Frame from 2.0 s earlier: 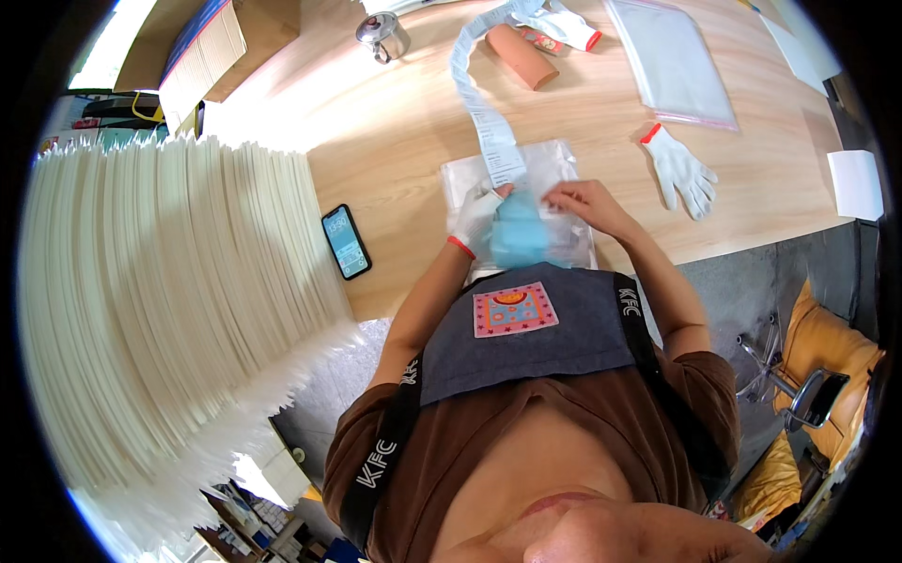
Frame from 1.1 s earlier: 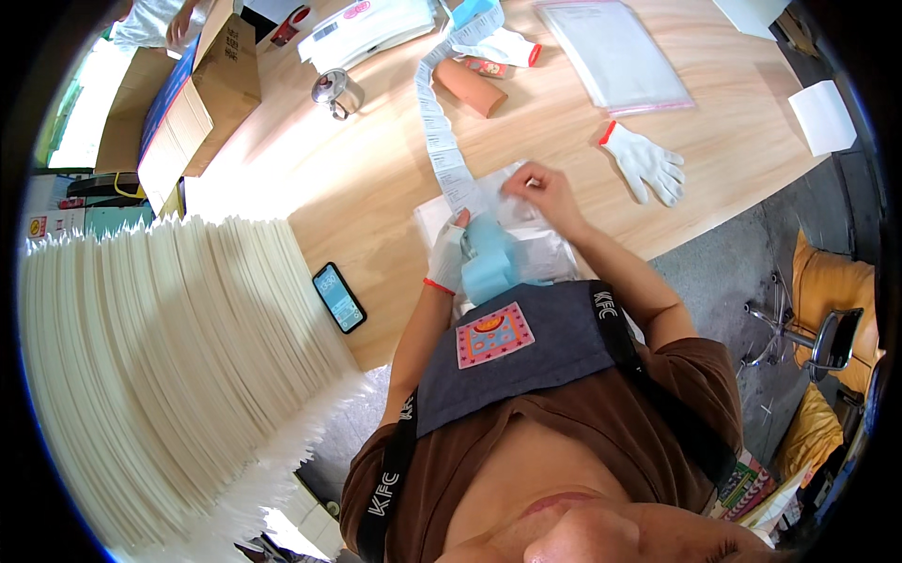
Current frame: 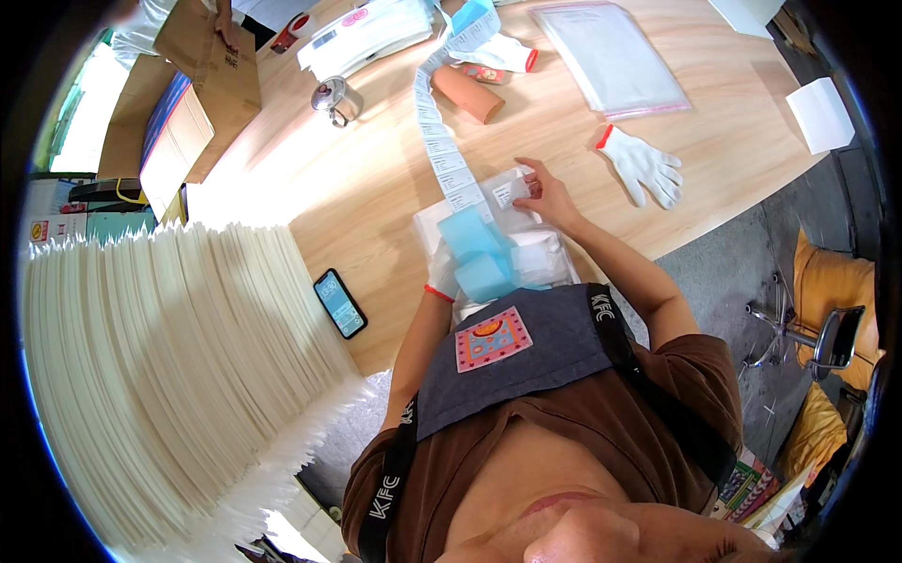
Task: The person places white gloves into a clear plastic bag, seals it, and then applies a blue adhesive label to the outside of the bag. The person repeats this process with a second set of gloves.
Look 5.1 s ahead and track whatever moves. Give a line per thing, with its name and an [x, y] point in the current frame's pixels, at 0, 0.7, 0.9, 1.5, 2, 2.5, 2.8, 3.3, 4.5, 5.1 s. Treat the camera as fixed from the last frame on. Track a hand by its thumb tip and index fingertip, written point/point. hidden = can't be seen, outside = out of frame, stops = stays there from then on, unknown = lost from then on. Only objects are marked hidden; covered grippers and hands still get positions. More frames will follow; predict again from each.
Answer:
white printed label: hidden hidden hidden hidden [474, 218] [502, 191] [505, 193] [505, 193] hidden hidden
right hand: [519, 200]/[519, 170] [526, 236]/[524, 236] [529, 262]/[531, 262] [492, 298]/[478, 301] [493, 228]/[488, 217] [515, 181]/[516, 185] [517, 182]/[521, 182] [518, 179]/[519, 173] [518, 216]/[515, 220] [491, 233]/[487, 227]

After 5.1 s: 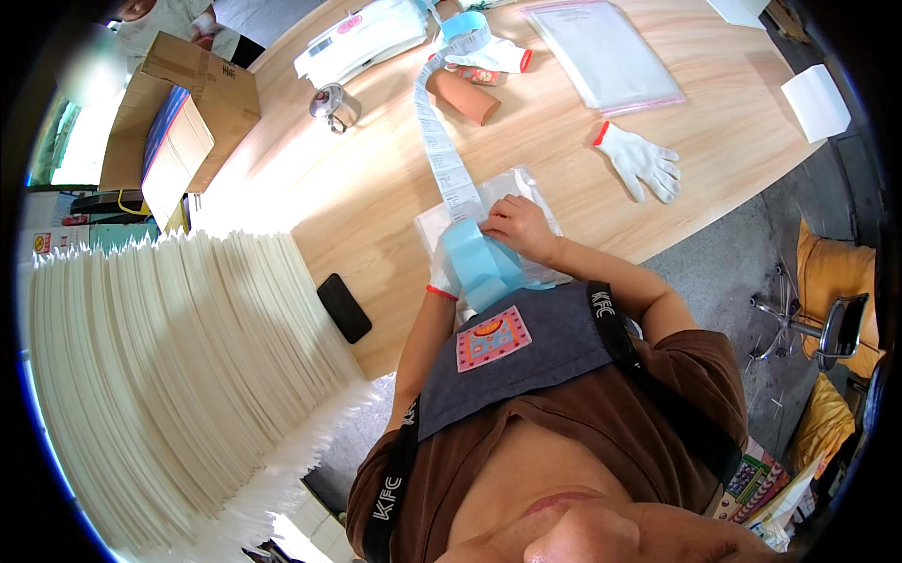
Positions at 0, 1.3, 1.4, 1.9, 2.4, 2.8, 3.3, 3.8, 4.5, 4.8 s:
white printed label: [472, 220] [507, 193] [507, 193] hidden hidden hidden hidden hidden hidden hidden
white printed label: hidden hidden hidden hidden hidden [472, 224] [502, 191] [504, 194] [506, 191] hidden
left hand: [460, 225]/[471, 225] [466, 221]/[474, 216] [466, 222]/[474, 217] [461, 221]/[470, 217] [479, 229]/[479, 220] [465, 222]/[476, 220] [469, 222]/[479, 217] [469, 223]/[479, 220] [470, 224]/[479, 217] [457, 224]/[472, 218]
right hand: [491, 233]/[486, 227] [516, 192]/[516, 172] [517, 188]/[517, 170] [524, 218]/[521, 215] [501, 208]/[494, 203] [490, 232]/[483, 223] [516, 185]/[518, 186] [518, 189]/[518, 182] [523, 178]/[525, 173] [525, 225]/[523, 225]

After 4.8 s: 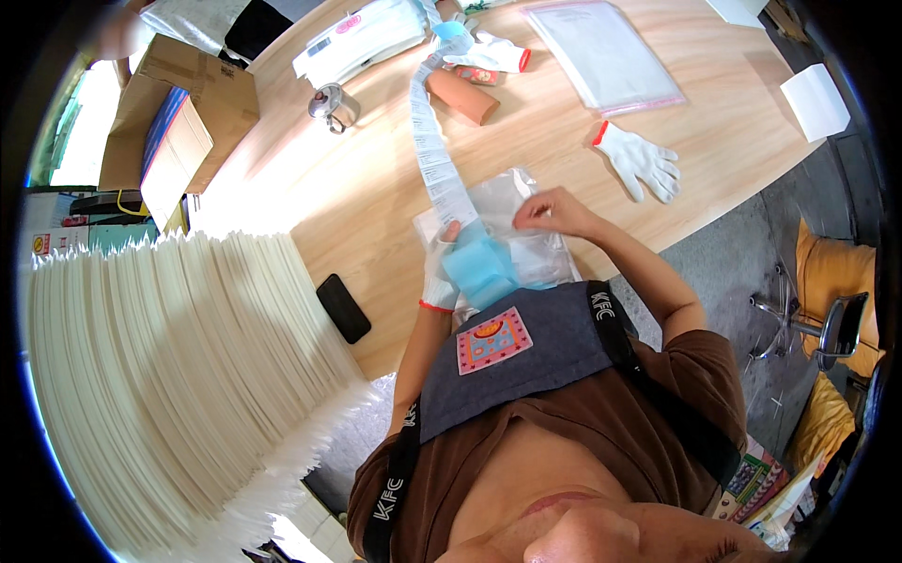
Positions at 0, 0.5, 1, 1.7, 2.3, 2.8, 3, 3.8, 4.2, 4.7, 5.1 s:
white printed label: hidden hidden [473, 231] [501, 194] [504, 194] hidden hidden hidden hidden hidden hidden
white printed label: hidden hidden hidden hidden hidden hidden hidden [479, 226] [504, 194] stops
left hand: [456, 224]/[471, 219] [477, 230]/[482, 221] [460, 224]/[473, 221] [469, 225]/[476, 224] [464, 225]/[477, 226] [457, 221]/[468, 214] [472, 227]/[478, 220] [463, 226]/[475, 224] stops
right hand: [524, 226]/[522, 226] [496, 212]/[490, 201] [490, 240]/[490, 234] [515, 183]/[518, 179] [516, 183]/[515, 160] [529, 251]/[522, 243] [531, 246]/[529, 249] [497, 242]/[496, 238] [519, 185]/[521, 186] [515, 187]/[518, 182] [516, 195]/[517, 169]

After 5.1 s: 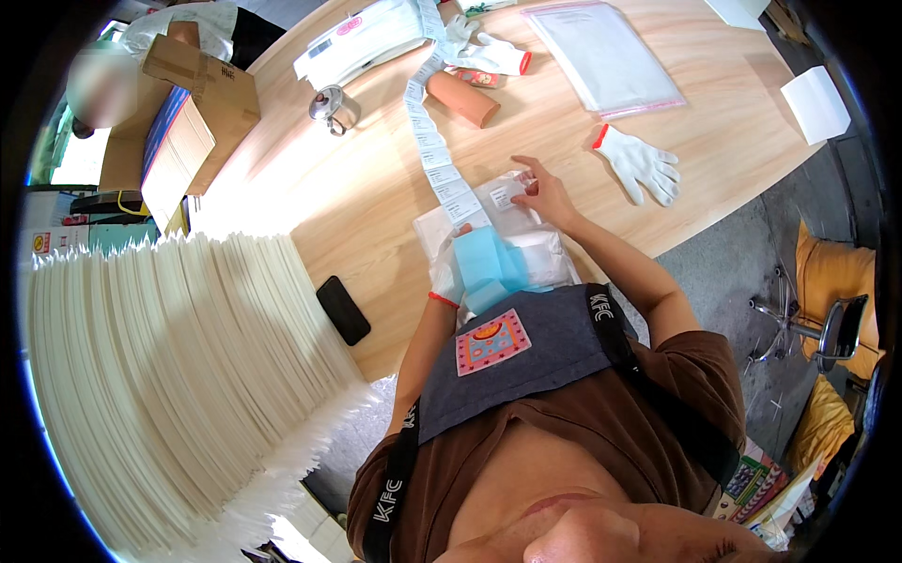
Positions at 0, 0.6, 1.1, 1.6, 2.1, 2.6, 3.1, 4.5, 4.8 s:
white printed label: hidden hidden hidden [475, 227] [500, 193] [503, 196] [507, 194] hidden hidden
white printed label: hidden hidden hidden hidden hidden hidden hidden [492, 219] [502, 196]
right hand: [516, 197]/[517, 172] [522, 196]/[521, 194] [503, 210]/[497, 205] [494, 239]/[490, 233] [516, 184]/[517, 183] [516, 187]/[517, 176] [518, 182]/[519, 174] [508, 210]/[507, 209] [516, 187]/[518, 186]

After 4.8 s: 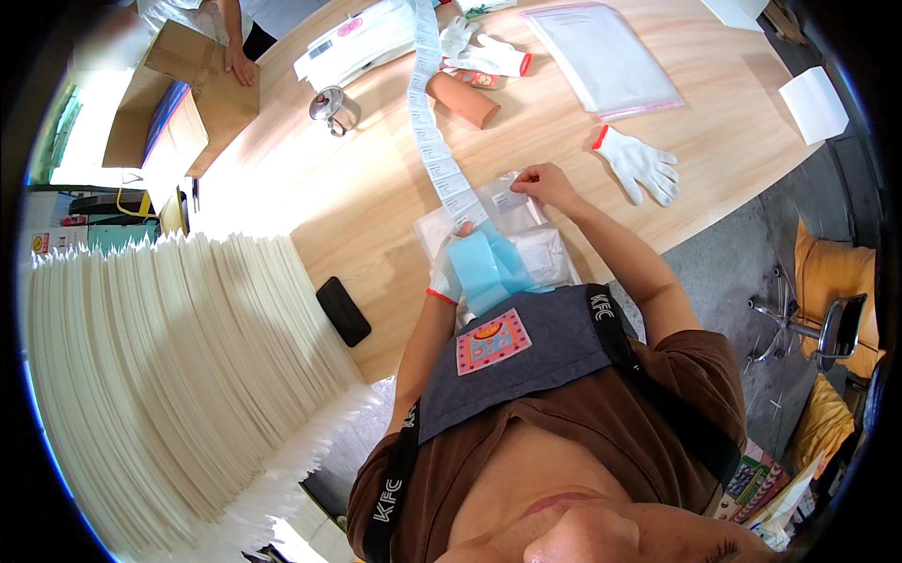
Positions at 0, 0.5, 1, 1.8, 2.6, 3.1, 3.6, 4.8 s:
right hand: [516, 188]/[518, 187] [518, 189]/[516, 177] [521, 184]/[521, 175] [496, 221]/[491, 210] [512, 192]/[513, 191] [513, 190]/[515, 186] [513, 201]/[514, 167] [538, 274]/[534, 271]

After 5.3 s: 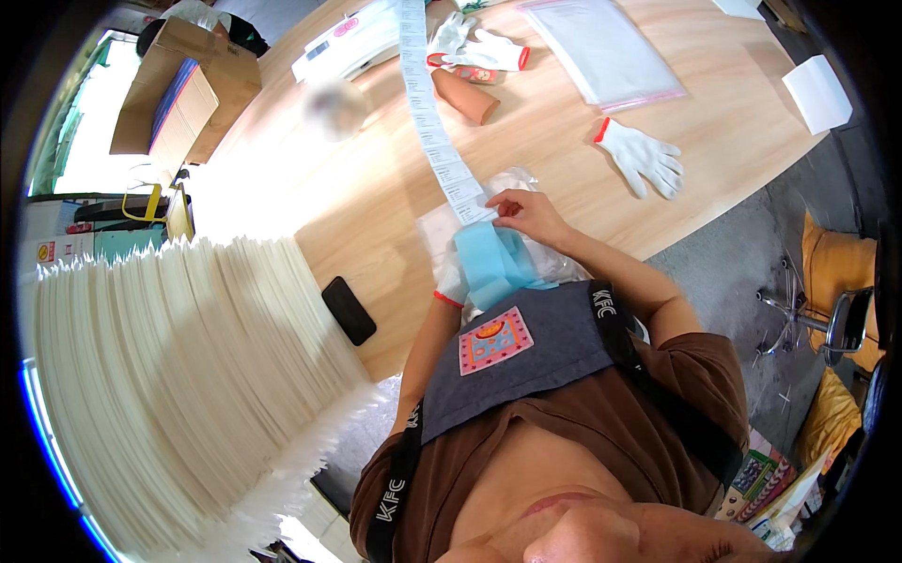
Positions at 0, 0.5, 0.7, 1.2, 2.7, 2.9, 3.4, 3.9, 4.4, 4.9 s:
white printed label: hidden [481, 225] [484, 230] [501, 192] hidden hidden hidden hidden hidden hidden
white printed label: hidden hidden hidden hidden hidden hidden [482, 222] [505, 197] stops
right hand: [497, 220]/[493, 208] [498, 240]/[496, 233] [502, 223]/[502, 221] [514, 183]/[517, 180] [536, 263]/[533, 260] [512, 216]/[509, 210] [500, 238]/[499, 231] [519, 188]/[522, 187] [516, 186]/[519, 180] [518, 187]/[526, 150]

